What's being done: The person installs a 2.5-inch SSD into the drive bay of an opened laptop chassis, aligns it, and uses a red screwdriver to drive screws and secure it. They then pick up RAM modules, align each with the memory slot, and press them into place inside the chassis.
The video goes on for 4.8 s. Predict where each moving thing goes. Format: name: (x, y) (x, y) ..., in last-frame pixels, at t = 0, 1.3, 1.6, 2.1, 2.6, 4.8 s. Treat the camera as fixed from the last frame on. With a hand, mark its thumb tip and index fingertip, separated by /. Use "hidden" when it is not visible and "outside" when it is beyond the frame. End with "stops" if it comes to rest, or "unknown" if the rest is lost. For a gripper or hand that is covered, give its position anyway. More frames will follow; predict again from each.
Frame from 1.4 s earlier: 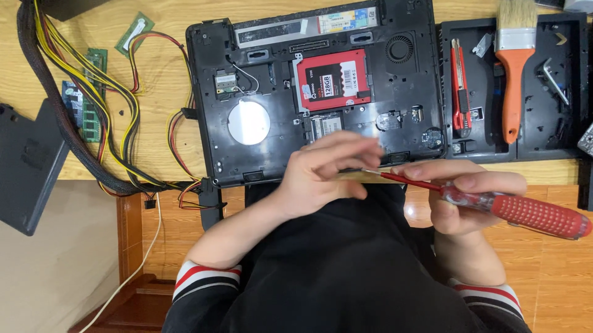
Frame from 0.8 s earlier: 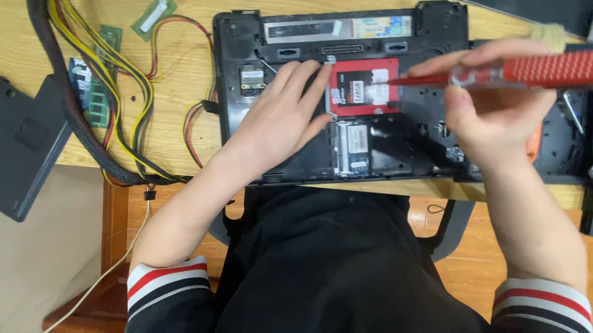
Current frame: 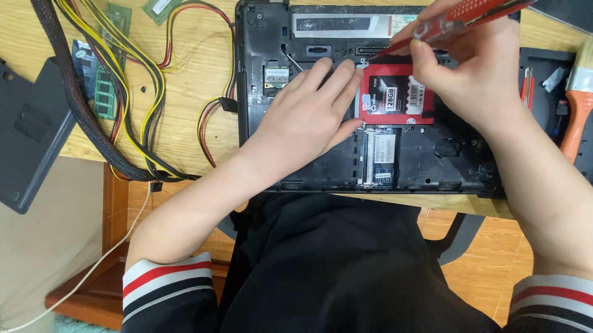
red screwdriver: (449, 23) hidden hidden hidden hidden (421, 17)
left hand: (356, 126)/(355, 73) (417, 21)/outside (406, 24)/outside (431, 21)/outside (438, 33)/(430, 5) unknown
right hand: (418, 49)/(425, 27) (383, 51)/(383, 12) (383, 51)/(393, 16) (384, 47)/(403, 16) (372, 45)/(386, 19) (385, 44)/(408, 23)

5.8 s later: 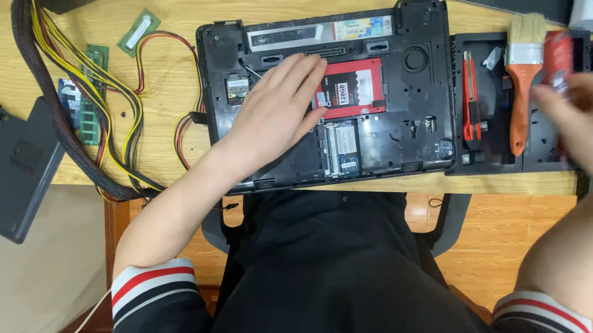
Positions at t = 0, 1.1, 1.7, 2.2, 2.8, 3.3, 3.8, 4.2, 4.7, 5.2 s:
red screwdriver: (558, 74) (459, 109) stops
green laptop RAM module: (139, 33) (151, 39) (244, 96) (336, 152) (346, 159) (337, 157) (340, 163) (332, 156) (344, 154) (335, 158)
left hand: (323, 110)/(320, 64) (172, 48)/(145, 25) (127, 30)/(113, 22) (331, 139)/(329, 95) (298, 152)/(293, 142) (305, 162)/(303, 151) (339, 175)/(331, 159) (330, 163)/(331, 165) (309, 145)/(306, 131) (300, 164)/(317, 154)
right hand: (534, 94)/(548, 96) (522, 86)/(507, 91) (500, 122)/(496, 113) (346, 181)/(343, 134) (361, 189)/(350, 151) (352, 189)/(337, 151) (350, 166)/(348, 155) (341, 184)/(339, 140) (355, 187)/(344, 153) (347, 191)/(336, 157)

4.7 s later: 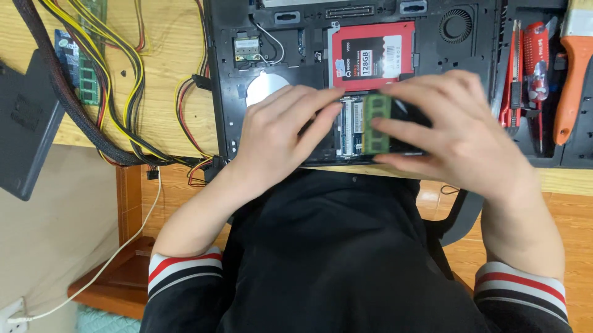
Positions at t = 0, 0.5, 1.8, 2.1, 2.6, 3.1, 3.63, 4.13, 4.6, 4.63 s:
green laptop RAM module: (376, 124) (364, 128) (364, 124) (362, 125) (359, 126) (360, 127) (362, 127) (358, 126) (352, 129) (352, 129)
left hand: (337, 111)/(335, 93) (323, 133)/(344, 122) (323, 136)/(346, 124) (328, 128)/(345, 121) (332, 129)/(345, 121) (331, 131)/(344, 121) (318, 123)/(341, 95) (336, 139)/(373, 122) (336, 144)/(365, 123) (336, 144)/(365, 123)
right hand: (384, 163)/(377, 123) (373, 166)/(365, 127) (380, 163)/(372, 121) (377, 166)/(366, 123) (376, 168)/(370, 122) (371, 171)/(369, 124) (367, 167)/(367, 107) (367, 167)/(372, 91) (388, 137)/(372, 117) (389, 137)/(373, 117)

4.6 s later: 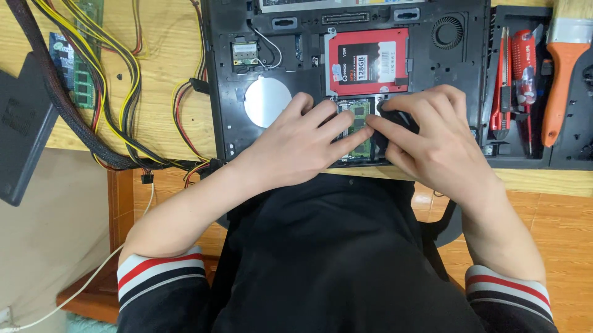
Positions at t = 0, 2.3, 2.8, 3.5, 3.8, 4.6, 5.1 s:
green laptop RAM module: (357, 129) (357, 108) stops
blue laptop RAM module: (61, 59) hidden (386, 141) (374, 215) (358, 193) (351, 138) (344, 167)
left hand: (337, 145)/(367, 125) outside (370, 117)/(368, 102) (351, 159)/(358, 139) (343, 147)/(358, 131) (310, 129)/(337, 107) (348, 157)/(355, 124)
right hand: (390, 139)/(374, 119) (441, 127)/(424, 116) (451, 123)/(465, 112) (426, 184)/(395, 155) (387, 192)/(386, 134) (357, 162)/(359, 121) (365, 178)/(368, 129)

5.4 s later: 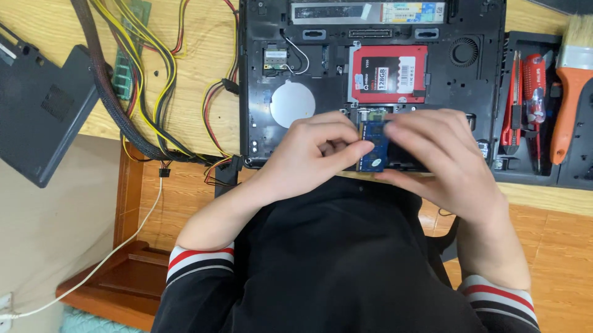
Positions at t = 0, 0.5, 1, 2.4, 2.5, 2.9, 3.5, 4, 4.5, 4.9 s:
blue laptop RAM module: (372, 147) (388, 140) (384, 142) (376, 142) (378, 141) (377, 156) (378, 149) (373, 149) (367, 155) (364, 160)
left hand: (365, 149)/(357, 149) (353, 126)/(356, 115) (353, 124)/(355, 116) (356, 130)/(358, 121) (358, 139)/(361, 127) (357, 161)/(369, 143) (342, 174)/(349, 143) (351, 175)/(371, 145) (354, 157)/(377, 148) (352, 160)/(372, 151)
right hand: (379, 178)/(389, 128) (391, 170)/(395, 129) (386, 170)/(385, 133) (376, 169)/(377, 133) (376, 169)/(378, 132) (373, 173)/(377, 129) (378, 174)/(377, 139) (375, 176)/(381, 119) (371, 178)/(379, 113) (370, 174)/(375, 116)

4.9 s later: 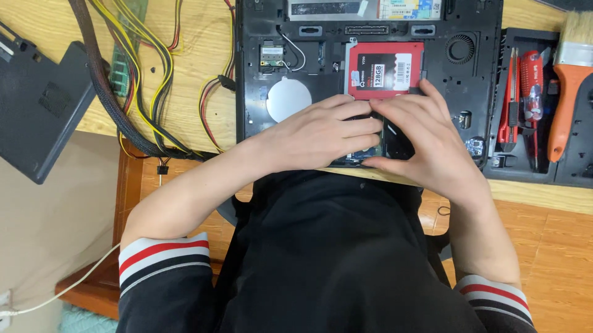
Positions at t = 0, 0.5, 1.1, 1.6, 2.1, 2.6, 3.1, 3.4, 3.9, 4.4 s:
blue laptop RAM module: (363, 148) (369, 133) (370, 134) (371, 134) (383, 131) stops
left hand: (351, 150)/(371, 140) (354, 145)/(378, 134) (350, 147)/(375, 133) (327, 135)/(343, 112) (344, 139)/(361, 113) (377, 151)/(380, 101) (333, 135)/(341, 87) (293, 98)/(293, 55) (288, 98)/(276, 39) (246, 79)/(245, 46)
right hand: (369, 164)/(376, 104) (411, 148)/(385, 143) (404, 160)/(380, 154) (396, 150)/(373, 132) (437, 139)/(417, 137) (501, 132)/(485, 118) (487, 128)/(502, 98) (489, 125)/(498, 102) (497, 127)/(496, 116) (514, 121)/(512, 108)

